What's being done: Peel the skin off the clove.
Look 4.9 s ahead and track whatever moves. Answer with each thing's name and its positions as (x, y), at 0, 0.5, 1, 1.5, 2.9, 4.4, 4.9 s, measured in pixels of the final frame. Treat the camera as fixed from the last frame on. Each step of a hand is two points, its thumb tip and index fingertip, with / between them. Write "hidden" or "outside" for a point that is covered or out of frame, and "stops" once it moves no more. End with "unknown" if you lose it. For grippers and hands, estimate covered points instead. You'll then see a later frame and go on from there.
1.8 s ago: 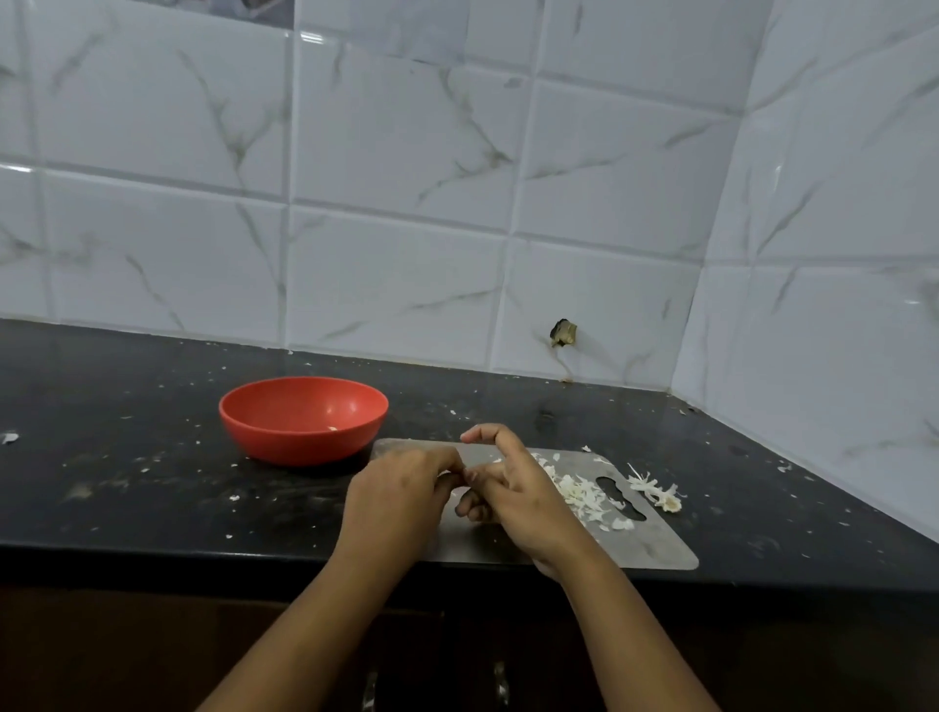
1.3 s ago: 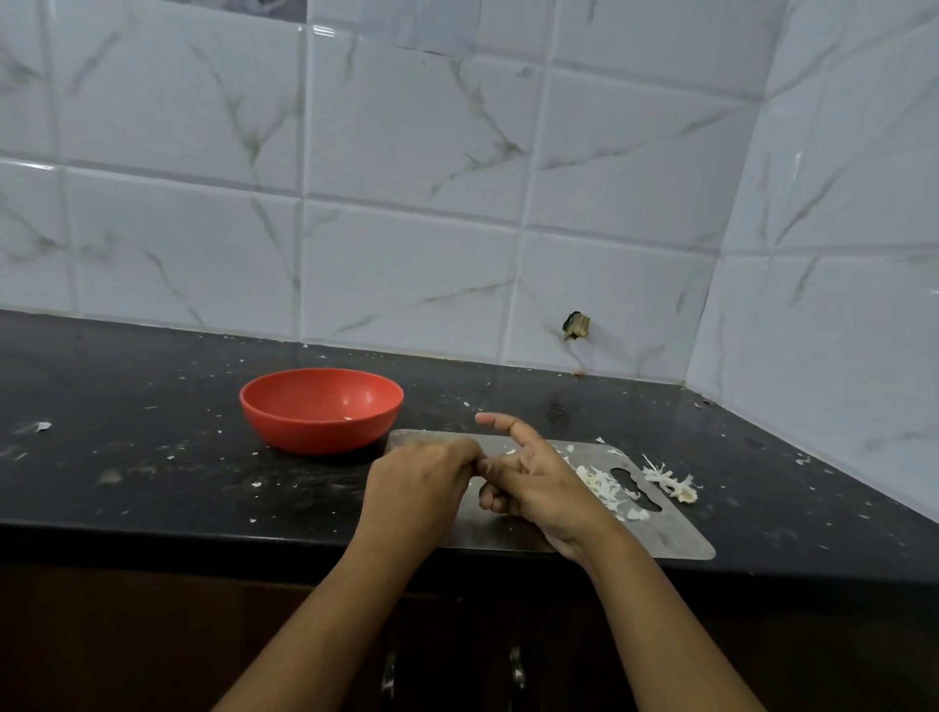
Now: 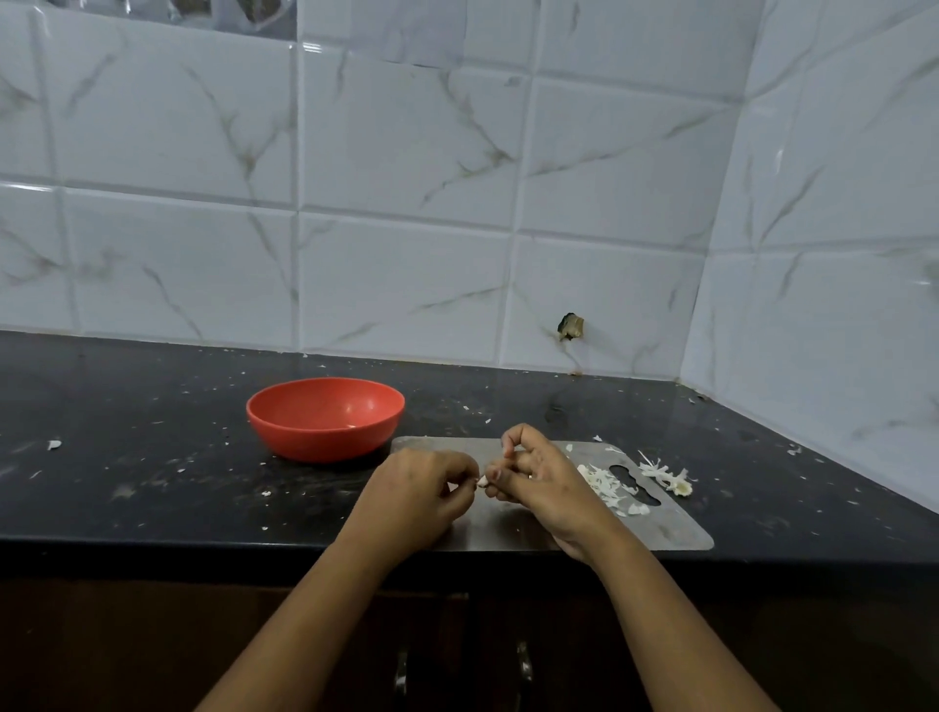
left hand: (473, 476)/(479, 481) (457, 474)/(457, 478) (478, 467)/(486, 465) (463, 474)/(472, 470) (469, 466)/(470, 472) (470, 458)/(466, 479) (466, 454)/(464, 487)
right hand: (484, 467)/(503, 459) (479, 474)/(493, 459) (480, 466)/(480, 469) (489, 476)/(467, 477) (497, 470)/(473, 479) (481, 480)/(471, 496) (482, 484)/(463, 494)

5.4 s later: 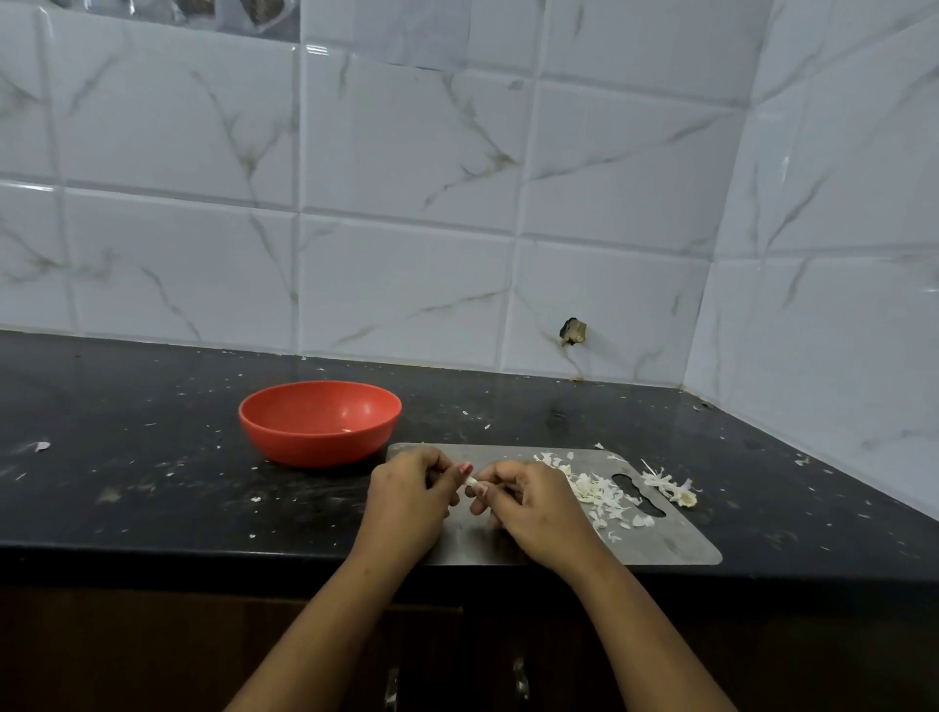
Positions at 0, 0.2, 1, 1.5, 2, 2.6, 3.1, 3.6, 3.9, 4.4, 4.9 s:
small garlic clove: (472, 484) (471, 483) (473, 473) (463, 467) (472, 469) (478, 469) (478, 473) (479, 476) (480, 475) (477, 473) (511, 457)
left hand: (467, 459)/(461, 482) (466, 462)/(461, 478) (468, 467)/(474, 477) (460, 470)/(460, 471) (469, 473)/(464, 468) (479, 469)/(483, 460) (476, 474)/(475, 473) (473, 473)/(474, 473) (470, 487)/(472, 484) (473, 460)/(477, 458) (455, 467)/(462, 467)
right hand: (476, 483)/(465, 494) (483, 485)/(463, 493) (479, 473)/(472, 486) (484, 467)/(488, 479) (477, 478)/(469, 472) (482, 471)/(467, 473) (481, 474)/(468, 474) (482, 478)/(469, 479) (482, 477)/(471, 480) (481, 475)/(470, 479) (509, 456)/(494, 457)

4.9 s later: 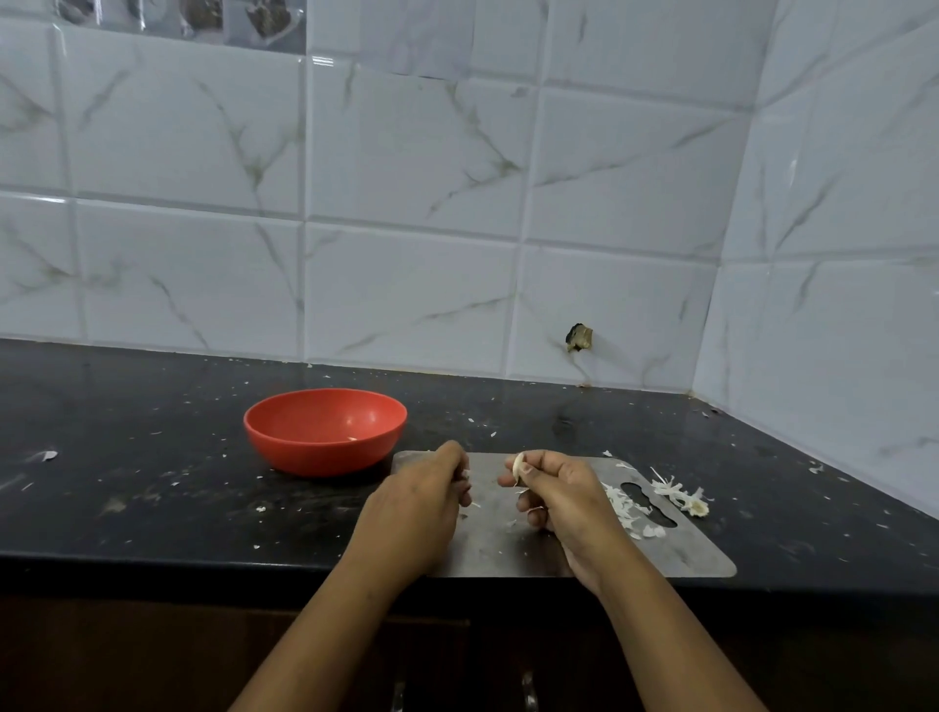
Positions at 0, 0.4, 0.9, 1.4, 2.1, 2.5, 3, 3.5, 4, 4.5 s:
small garlic clove: (518, 465) (493, 475) (485, 483) (479, 483) (485, 480) (482, 482) (495, 474) (481, 478) (485, 485) (483, 477)
left hand: (462, 476)/(469, 476) (458, 483)/(479, 484) (481, 478)/(482, 497) (469, 474)/(472, 505) (478, 462)/(487, 491) (473, 463)/(478, 501) (480, 470)/(485, 509) (477, 483)/(491, 482) (479, 480)/(490, 491) (474, 482)/(481, 479)
right hand: (516, 465)/(500, 466) (494, 478)/(488, 477) (485, 485)/(479, 482) (482, 487)/(479, 500) (485, 478)/(490, 492) (485, 474)/(487, 490) (504, 463)/(503, 476) (494, 465)/(491, 478) (490, 474)/(489, 488) (491, 472)/(486, 488)

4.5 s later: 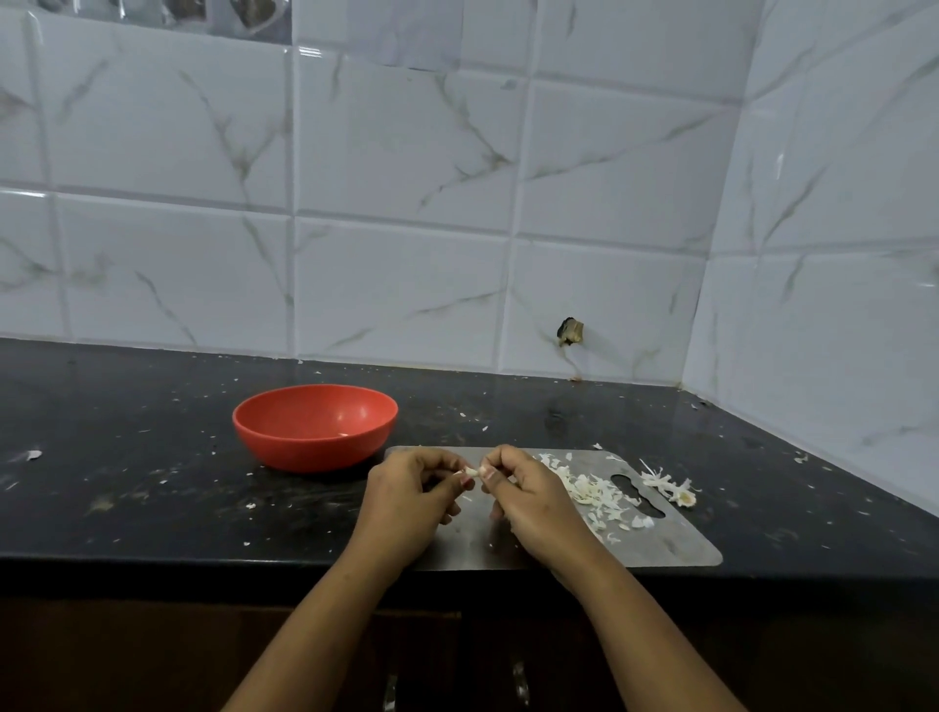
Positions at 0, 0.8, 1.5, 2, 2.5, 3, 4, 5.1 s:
small garlic clove: (474, 471) (475, 480) (472, 477) (468, 482) (474, 476) (472, 475) (464, 477) (494, 457)
left hand: (465, 476)/(472, 473) (467, 480)/(481, 470) (469, 479)/(474, 460) (471, 485)/(468, 436) (473, 485)/(494, 473) (464, 477)/(478, 470) (466, 471)/(471, 451) (450, 489)/(453, 451)
right hand: (482, 466)/(477, 482) (476, 482)/(480, 506) (479, 480)/(469, 491) (478, 479)/(475, 493) (472, 475)/(472, 483) (477, 467)/(476, 481) (462, 482)/(455, 463) (498, 452)/(481, 452)

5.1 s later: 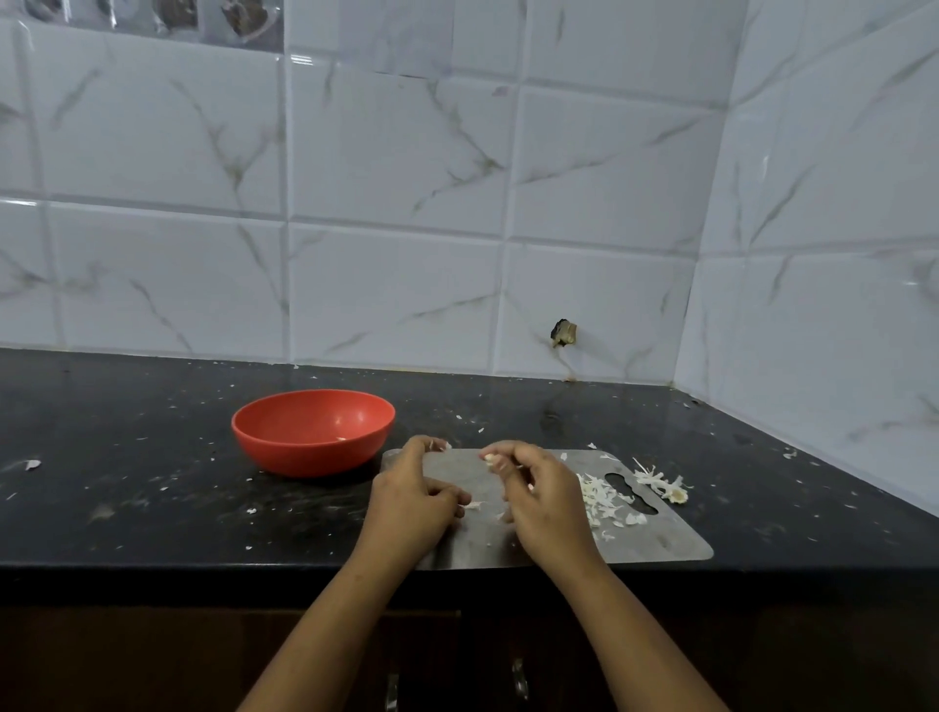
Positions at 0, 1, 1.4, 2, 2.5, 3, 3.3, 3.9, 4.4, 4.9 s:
small garlic clove: (490, 458) (380, 409) (337, 438) stops
pile of white garlic skins: (599, 498) (599, 498) (599, 498) (578, 503) (593, 503) (607, 498) (602, 495) (629, 505) (609, 487) (568, 491)
left hand: (447, 491)/(450, 453) (375, 469)/(386, 462) (485, 510)/(470, 498) (529, 495)/(510, 472) (535, 478)/(533, 476) (527, 472)/(542, 470) (515, 467)/(540, 468) (579, 504)/(582, 499) (524, 465)/(549, 448) (475, 491)/(497, 470)
right hand: (494, 454)/(478, 453) (379, 403)/(369, 406) (557, 471)/(548, 459) (557, 486)/(540, 478) (572, 481)/(559, 481) (564, 467)/(577, 465) (594, 458)/(580, 463) (608, 457)/(600, 465) (590, 448)/(574, 453) (526, 436)/(512, 439)

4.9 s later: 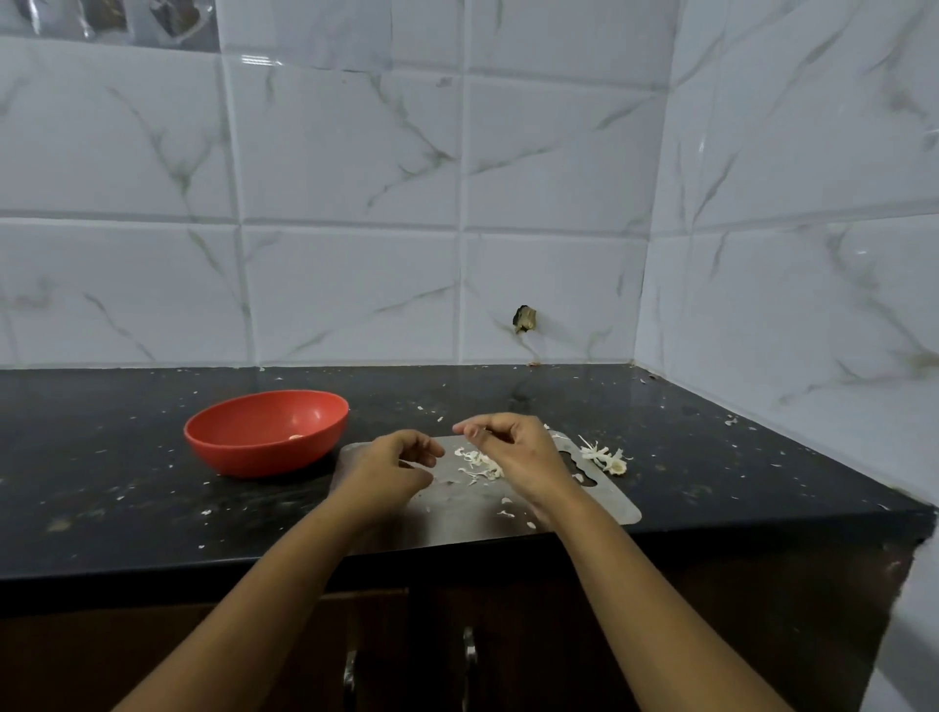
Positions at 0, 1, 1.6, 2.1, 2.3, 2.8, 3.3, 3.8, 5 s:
left hand: (423, 477)/(442, 456) (403, 456)/(419, 451) (398, 465)/(409, 467) (395, 471)/(410, 481) (400, 461)/(412, 470) (403, 466)/(404, 471) (399, 469)/(403, 475) (408, 462)/(411, 467) (398, 461)/(413, 464)
right hand: (466, 423)/(454, 426) (409, 447)/(394, 449) (419, 468)/(409, 473) (422, 473)/(411, 484) (432, 468)/(424, 479) (493, 448)/(492, 452) (414, 474)/(404, 468) (418, 469)/(412, 473) (419, 464)/(406, 492)

